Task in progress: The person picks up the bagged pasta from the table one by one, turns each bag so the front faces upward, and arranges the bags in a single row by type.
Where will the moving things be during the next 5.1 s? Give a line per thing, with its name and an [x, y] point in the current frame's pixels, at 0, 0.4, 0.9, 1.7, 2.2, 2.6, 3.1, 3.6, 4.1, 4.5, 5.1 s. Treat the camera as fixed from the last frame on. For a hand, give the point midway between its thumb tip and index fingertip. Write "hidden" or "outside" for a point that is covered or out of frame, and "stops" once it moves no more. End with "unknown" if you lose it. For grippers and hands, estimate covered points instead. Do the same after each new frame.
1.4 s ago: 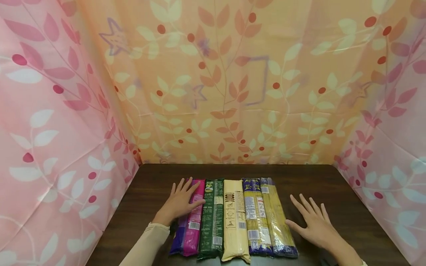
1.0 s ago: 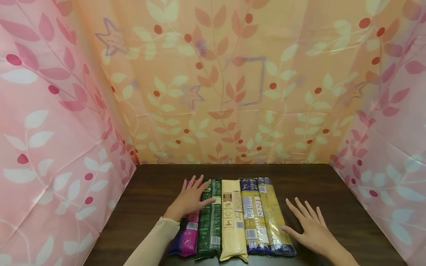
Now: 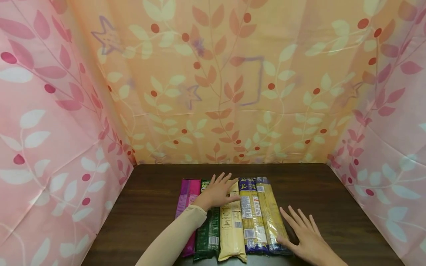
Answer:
clear spaghetti bag with navy label: [272, 214] [272, 214] [272, 214] [272, 214] [272, 214] [272, 214] [272, 214] [271, 214] [270, 210] [266, 209] [261, 211]
left hand: [239, 189] [248, 189] [258, 188] [264, 187] stops
right hand: [278, 223] [276, 227] [276, 232] [280, 237] [279, 239] [279, 240] [278, 240] [278, 239] [278, 234] [272, 232] [268, 233]

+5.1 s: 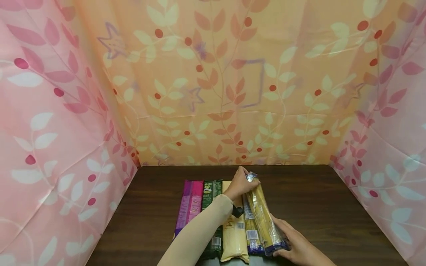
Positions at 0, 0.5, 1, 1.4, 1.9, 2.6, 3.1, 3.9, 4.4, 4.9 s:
clear spaghetti bag with navy label: [263, 212] [260, 211] [260, 207] [259, 207] [259, 207] [258, 209] [264, 210] [274, 207] [279, 205] [282, 207]
left hand: [254, 180] [249, 174] [247, 171] [246, 172] [245, 170] [247, 170] [254, 174] [263, 177] [267, 177] [270, 182]
right hand: [270, 234] [272, 231] [270, 230] [270, 232] [271, 230] [271, 231] [275, 232] [284, 229] [288, 227] [290, 228]

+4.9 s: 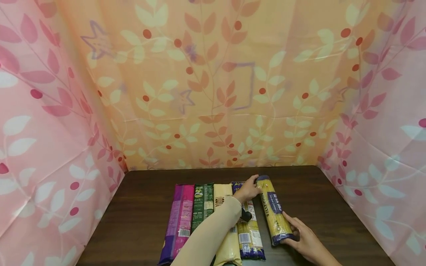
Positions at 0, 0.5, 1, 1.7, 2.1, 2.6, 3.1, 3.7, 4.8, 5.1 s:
left hand: [261, 183] [263, 184] [260, 184] [249, 183] [245, 188] [246, 189] [246, 190] [246, 191] [243, 182] [242, 182]
right hand: [282, 229] [284, 227] [285, 230] [277, 230] [263, 236] [257, 244] [253, 246] [253, 245] [255, 239] [255, 239]

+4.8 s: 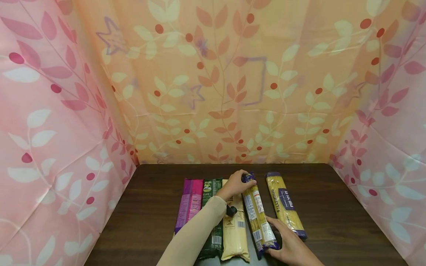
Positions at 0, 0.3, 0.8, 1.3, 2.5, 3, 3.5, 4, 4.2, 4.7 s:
right hand: [263, 235] [263, 235] [264, 232] [266, 232] [266, 229] [263, 229] [265, 229] [265, 229] [266, 228] [267, 227]

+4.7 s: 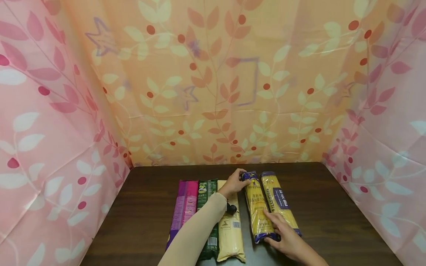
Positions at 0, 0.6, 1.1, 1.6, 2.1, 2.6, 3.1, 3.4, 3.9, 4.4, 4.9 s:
left hand: [248, 177] [246, 178] [245, 178] [243, 178] [236, 184] [233, 186] stops
right hand: [263, 226] [262, 229] [261, 231] [261, 235] [246, 238] [236, 244] [234, 244] [233, 243] [233, 245] [232, 244] [232, 241]

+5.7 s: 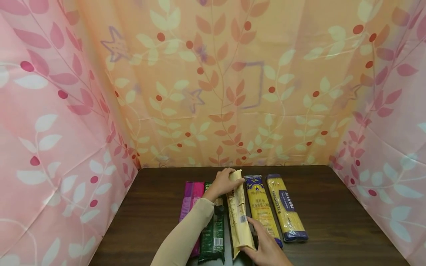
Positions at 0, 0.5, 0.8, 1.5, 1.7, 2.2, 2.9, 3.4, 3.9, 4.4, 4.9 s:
left hand: [239, 176] [236, 175] [233, 173] [233, 174] [233, 173] [232, 172] [230, 171] [230, 175] stops
right hand: [240, 233] [243, 228] [246, 226] [246, 232] [247, 229] [245, 224] [244, 230] [243, 231] [247, 232] [244, 229] [243, 228]

